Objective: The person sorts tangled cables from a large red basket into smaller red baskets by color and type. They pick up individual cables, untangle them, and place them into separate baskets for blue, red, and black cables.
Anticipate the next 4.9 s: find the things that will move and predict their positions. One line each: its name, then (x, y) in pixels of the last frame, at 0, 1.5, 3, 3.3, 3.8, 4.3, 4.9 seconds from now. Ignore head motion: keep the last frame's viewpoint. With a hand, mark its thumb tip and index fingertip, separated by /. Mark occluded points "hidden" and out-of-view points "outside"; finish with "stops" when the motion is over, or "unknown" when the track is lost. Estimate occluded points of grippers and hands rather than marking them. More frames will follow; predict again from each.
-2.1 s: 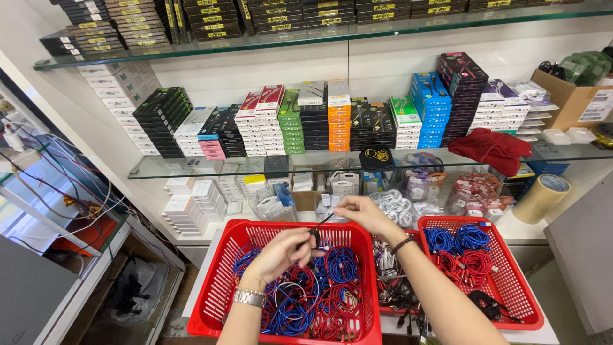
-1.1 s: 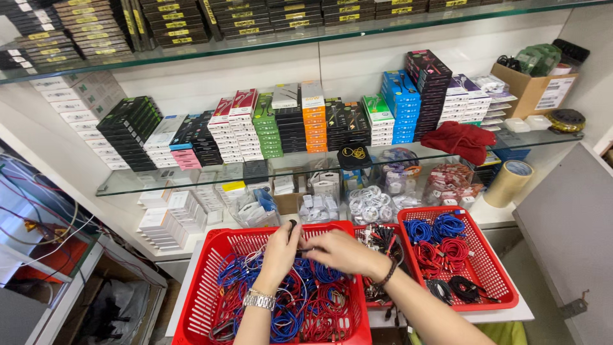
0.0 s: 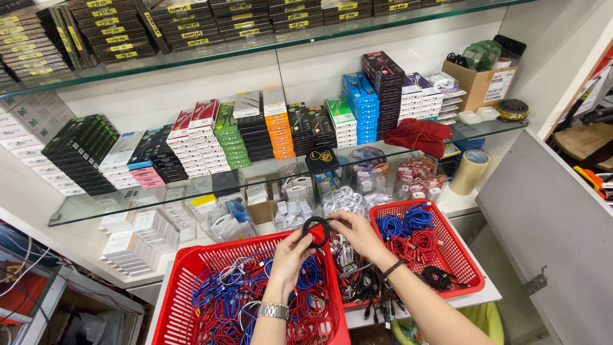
black cable: (316, 231) (445, 255) (426, 259) stops
blue cable: hidden hidden hidden (239, 236) (261, 221) (244, 230) (233, 209)
left hand: (310, 236)/(314, 227) (449, 257)/(451, 251) (217, 259)/(227, 254) (245, 251)/(243, 233) (233, 241)/(244, 239) (226, 235)/(234, 239) (193, 240)/(207, 247)
right hand: (331, 224)/(326, 220) (458, 241)/(454, 240) (273, 267)/(274, 263) (238, 221)/(246, 222) (290, 184)/(290, 189) (256, 229)/(255, 232) (267, 191)/(266, 198)

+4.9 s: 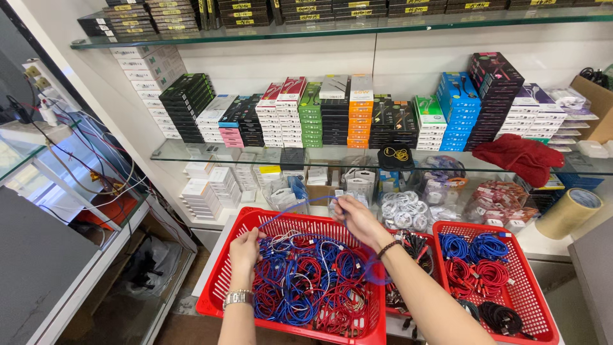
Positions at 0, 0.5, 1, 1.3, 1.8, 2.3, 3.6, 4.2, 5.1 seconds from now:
blue cable: (299, 206) (261, 239) (297, 219) (301, 231) (290, 205) (297, 238) (291, 209) (298, 208) (325, 224)
left hand: (257, 225)/(267, 235) (176, 238)/(192, 238) (290, 223)/(293, 235) (294, 238)/(298, 247) (276, 222)/(289, 233) (291, 238)/(296, 255) (282, 189)/(294, 191) (258, 219)/(253, 219) (226, 239)/(223, 245)
right hand: (336, 198)/(333, 204) (341, 241)/(343, 249) (309, 219)/(307, 219) (310, 222)/(308, 209) (328, 192)/(327, 192) (320, 213)/(321, 212) (309, 246)/(301, 256) (385, 199)/(382, 205) (469, 208)/(464, 212)

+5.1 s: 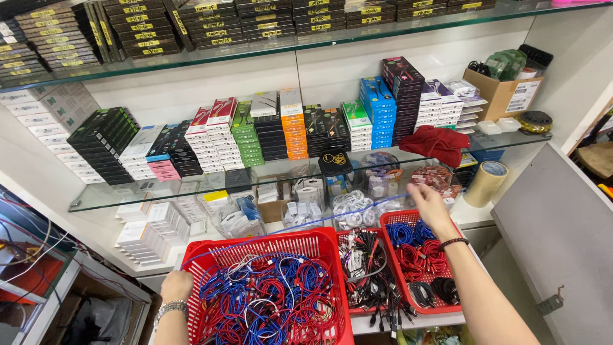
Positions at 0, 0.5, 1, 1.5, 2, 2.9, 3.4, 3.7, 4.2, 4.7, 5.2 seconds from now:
blue cable: (287, 228) (311, 238) (275, 238) (319, 214) (278, 214) (300, 248) (300, 246) (309, 234) (324, 231) (384, 250) (394, 223)
left hand: (188, 268)/(186, 276) (300, 222)/(304, 236) (214, 217)/(224, 226) (324, 230)/(322, 226) (281, 209)/(289, 211) (296, 237)/(301, 256) (299, 240)/(297, 260) (298, 224)/(308, 240) (342, 226)/(344, 234) (388, 196)/(398, 224) (399, 173)/(393, 169)
right hand: (409, 185)/(406, 189) (331, 269)/(334, 272) (398, 223)/(390, 224) (319, 209)/(318, 206) (287, 279)/(289, 282) (323, 218)/(319, 219) (316, 246)/(312, 244) (322, 238)/(321, 244) (345, 258)/(342, 249) (403, 226)/(398, 214) (404, 189)/(402, 184)

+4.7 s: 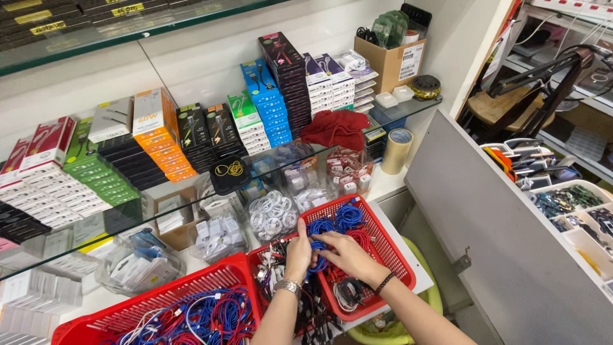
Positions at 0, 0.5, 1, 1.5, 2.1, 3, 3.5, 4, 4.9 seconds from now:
blue cable: (317, 254) (325, 217) (325, 213) (332, 215) stops
blue cable: hidden hidden hidden hidden hidden hidden (110, 333) (120, 288) (100, 317)
left hand: (298, 216)/(316, 244) (310, 177)/(305, 172) (321, 196)/(318, 185) (213, 239)/(213, 234) outside outside outside/(92, 337) outside outside
right hand: (318, 254)/(312, 237) (321, 190)/(319, 184) (323, 180)/(319, 174) (230, 232)/(228, 228) (115, 304)/(111, 309) (184, 307)/(174, 311) (124, 335)/(129, 321) (130, 269)/(128, 281) (134, 290)/(140, 309)

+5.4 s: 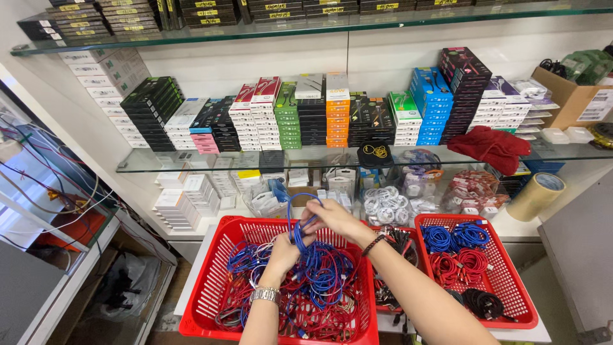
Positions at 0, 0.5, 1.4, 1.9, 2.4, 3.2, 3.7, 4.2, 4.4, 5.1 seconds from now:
blue cable: (301, 225) (319, 207) (300, 224) (306, 222) (310, 235) (317, 238) (347, 249) (319, 220) (307, 223) (322, 236)
left hand: (317, 235)/(316, 236) (260, 236)/(255, 241) (271, 212)/(287, 219) (304, 232)/(314, 248) (287, 232)/(302, 246) (334, 243)/(329, 237) (272, 234)/(285, 245) (298, 213)/(311, 227) (275, 222)/(286, 225) (312, 234)/(324, 247)
right hand: (308, 203)/(303, 218) (385, 151)/(388, 161) (332, 225)/(327, 230) (318, 210)/(315, 214) (309, 218)/(309, 221) (327, 234)/(329, 234) (406, 230)/(407, 226) (341, 225)/(338, 234) (345, 225)/(344, 235) (343, 220)/(339, 215)

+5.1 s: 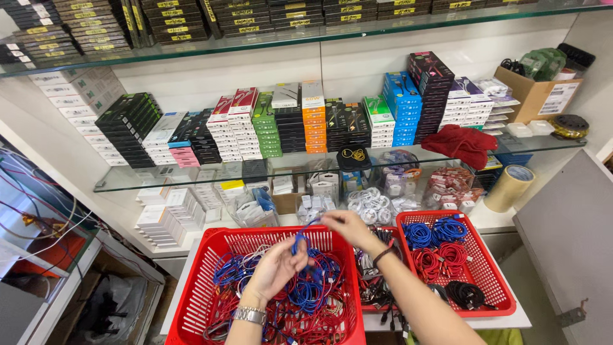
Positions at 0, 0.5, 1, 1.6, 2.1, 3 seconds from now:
blue cable: (301, 237) (315, 249) (306, 235) (302, 212) (310, 239) (280, 222)
left hand: (290, 236)/(302, 246) (315, 240)/(316, 260) (315, 235)/(305, 234) (305, 238)/(302, 252) (310, 232)/(313, 249) (249, 197)/(259, 206)
right hand: (321, 219)/(317, 215) (331, 229)/(327, 233) (341, 266)/(336, 266) (353, 222)/(350, 224) (309, 257)/(308, 253) (316, 221)/(308, 221)

